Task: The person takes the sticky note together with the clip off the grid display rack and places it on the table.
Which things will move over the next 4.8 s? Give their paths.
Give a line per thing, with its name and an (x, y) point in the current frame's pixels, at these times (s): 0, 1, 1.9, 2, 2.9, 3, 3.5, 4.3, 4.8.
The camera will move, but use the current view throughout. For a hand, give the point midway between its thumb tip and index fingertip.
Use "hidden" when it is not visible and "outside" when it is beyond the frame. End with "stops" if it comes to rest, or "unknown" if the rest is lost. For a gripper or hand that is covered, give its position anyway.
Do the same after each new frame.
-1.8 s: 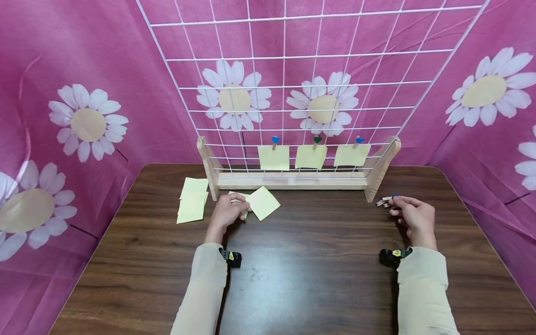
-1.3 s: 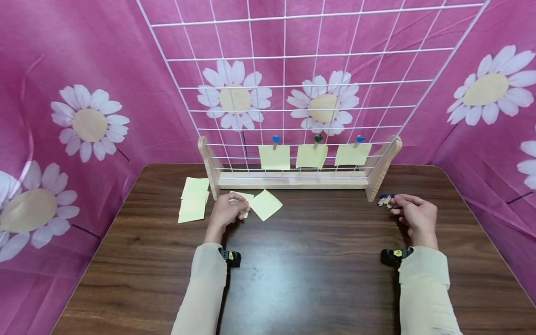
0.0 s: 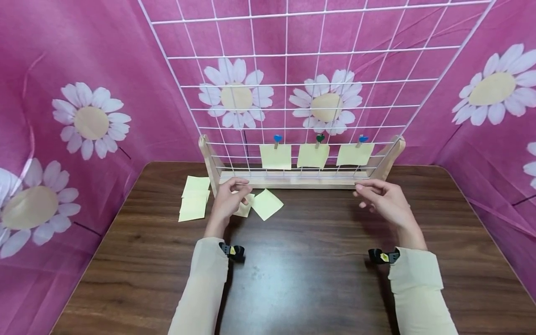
blue heart wooden clip: (277, 140) (277, 140) (279, 140) (279, 141) (279, 143) (279, 143) (279, 142) (292, 148) (309, 154)
left hand: (255, 186) (267, 169) (270, 161) (269, 162) (269, 164) (269, 164) (267, 168) (265, 170) (264, 172)
right hand: (363, 186) (296, 144) (280, 139) (281, 139) (282, 142) (282, 142) (284, 140) (300, 146) (317, 151)

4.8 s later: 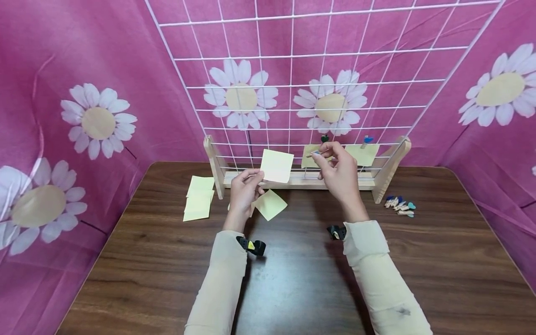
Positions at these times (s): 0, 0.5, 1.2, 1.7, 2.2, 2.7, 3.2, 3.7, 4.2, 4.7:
yellow sticky note: (276, 166) (278, 172) (284, 178) (285, 181) (288, 186) (285, 190) (286, 192) (286, 195) (286, 198) (286, 200)
blue heart wooden clip: (313, 154) (325, 161) (337, 170) (348, 174) (363, 176) (380, 180) (398, 187) (406, 194) (405, 200) (402, 203)
left hand: (269, 172) (268, 176) (271, 181) (273, 182) (276, 189) (274, 194) (275, 195) (277, 197) (277, 199) (278, 202)
right hand: (322, 151) (335, 159) (348, 168) (360, 171) (375, 174) (393, 180) (412, 186) (425, 193) (421, 200) (417, 204)

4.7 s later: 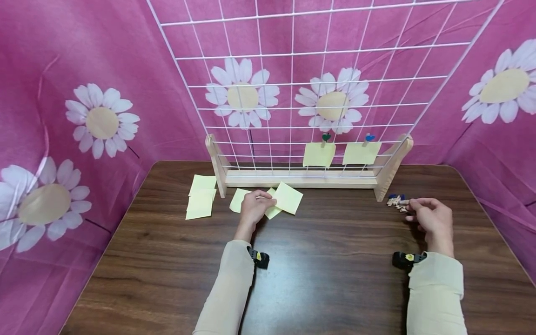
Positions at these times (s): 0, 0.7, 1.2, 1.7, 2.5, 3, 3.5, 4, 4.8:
left hand: (280, 201) (280, 202) (279, 200) (283, 190) (296, 173) (304, 172) (309, 169) (314, 166) (313, 163)
right hand: (420, 202) (418, 204) (418, 198) (396, 189) (357, 157) (342, 143) (333, 135) (330, 135) (331, 140)

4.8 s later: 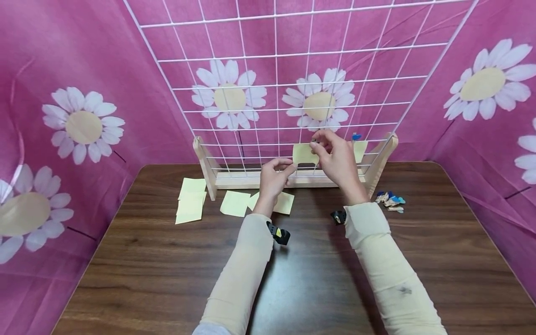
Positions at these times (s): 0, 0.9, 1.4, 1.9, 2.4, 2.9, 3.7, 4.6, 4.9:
yellow sticky note: (306, 154) (305, 157) (304, 162) (302, 169) (299, 175) (296, 183) (296, 194) (302, 202) (307, 207)
green heart wooden clip: (314, 141) (313, 144) (318, 143) (336, 152) (350, 164) (368, 172) (394, 181) (387, 194) (386, 195)
left hand: (301, 164) (299, 167) (297, 173) (293, 178) (292, 184) (290, 193) (290, 201) (295, 206) (294, 207)
right hand: (318, 140) (320, 139) (326, 138) (347, 148) (363, 159) (379, 167) (410, 178) (399, 193) (399, 195)

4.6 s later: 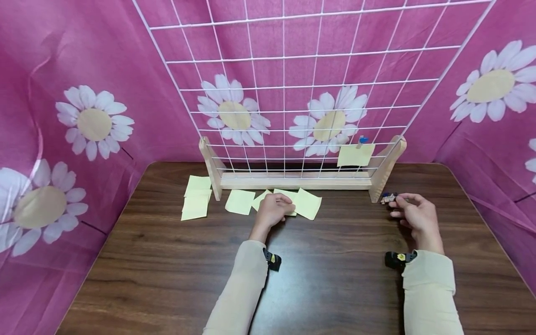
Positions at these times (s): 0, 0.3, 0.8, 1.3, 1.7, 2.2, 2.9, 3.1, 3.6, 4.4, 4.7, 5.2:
left hand: (299, 207) (298, 208) (298, 206) (309, 198) (319, 178) (333, 169) (343, 167) (345, 167) (347, 166) (353, 168) stops
right hand: (405, 197) (405, 199) (412, 194) (411, 171) (395, 149) (379, 138) (370, 135) (369, 135) (368, 136) (370, 137) (369, 136) (372, 132)

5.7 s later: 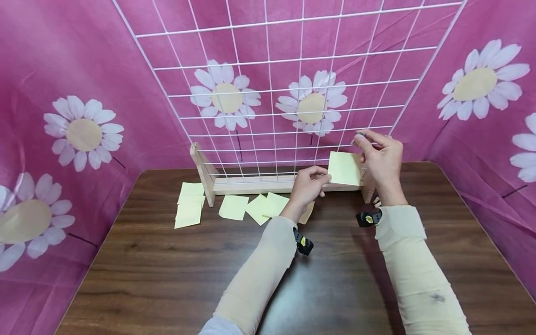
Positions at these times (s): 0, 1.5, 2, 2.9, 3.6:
yellow sticky note: (345, 168) (326, 192) (323, 203) (325, 211) (324, 211)
blue heart wooden clip: (356, 140) (376, 177) (378, 190) (382, 197) (380, 196)
left hand: (337, 175) (319, 197) (315, 204) (316, 215) (316, 207)
right hand: (364, 131) (385, 172) (391, 186) (393, 197) (395, 196)

